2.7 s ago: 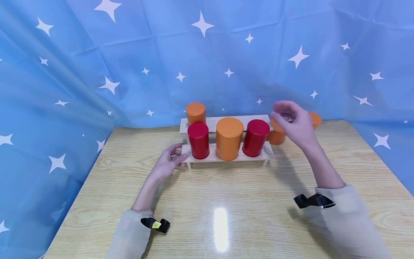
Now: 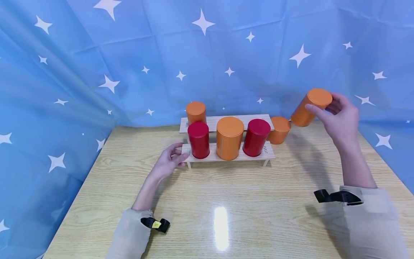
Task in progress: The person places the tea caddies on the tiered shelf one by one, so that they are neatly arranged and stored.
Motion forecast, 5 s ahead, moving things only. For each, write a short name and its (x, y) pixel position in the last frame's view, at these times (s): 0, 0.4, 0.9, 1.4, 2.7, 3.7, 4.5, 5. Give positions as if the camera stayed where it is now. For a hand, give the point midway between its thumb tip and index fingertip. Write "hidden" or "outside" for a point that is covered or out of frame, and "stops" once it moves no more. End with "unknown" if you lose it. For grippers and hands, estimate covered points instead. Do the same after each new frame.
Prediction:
tall orange tea caddy: (311, 107) (304, 95) (278, 89) (247, 97) (228, 105) stops
right hand: (321, 101) (315, 88) (288, 80) (255, 87) (232, 98) (254, 87) (287, 107) (289, 119)

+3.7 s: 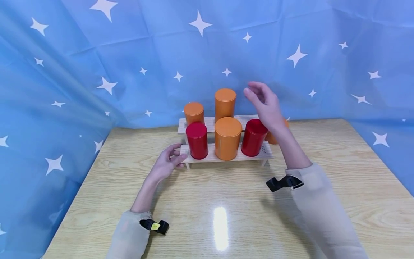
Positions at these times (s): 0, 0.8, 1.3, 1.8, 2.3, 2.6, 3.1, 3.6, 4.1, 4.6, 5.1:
short wide orange tea caddy: (277, 132) (277, 132) (277, 132) (277, 129) (277, 130) (277, 130) (282, 124) (288, 114) (280, 111) (270, 113) (261, 111)
right hand: (252, 87) (284, 107) (287, 119) (284, 123) (282, 125) (283, 126) (290, 119) (297, 110) (290, 106) (279, 107) (269, 105)

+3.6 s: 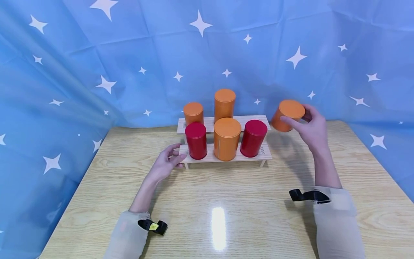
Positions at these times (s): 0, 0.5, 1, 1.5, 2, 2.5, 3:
short wide orange tea caddy: (288, 116) (280, 113) (270, 114) (262, 112) (254, 111) stops
right hand: (296, 111) (289, 107) (278, 108) (269, 106) (260, 105) (260, 105) (264, 104)

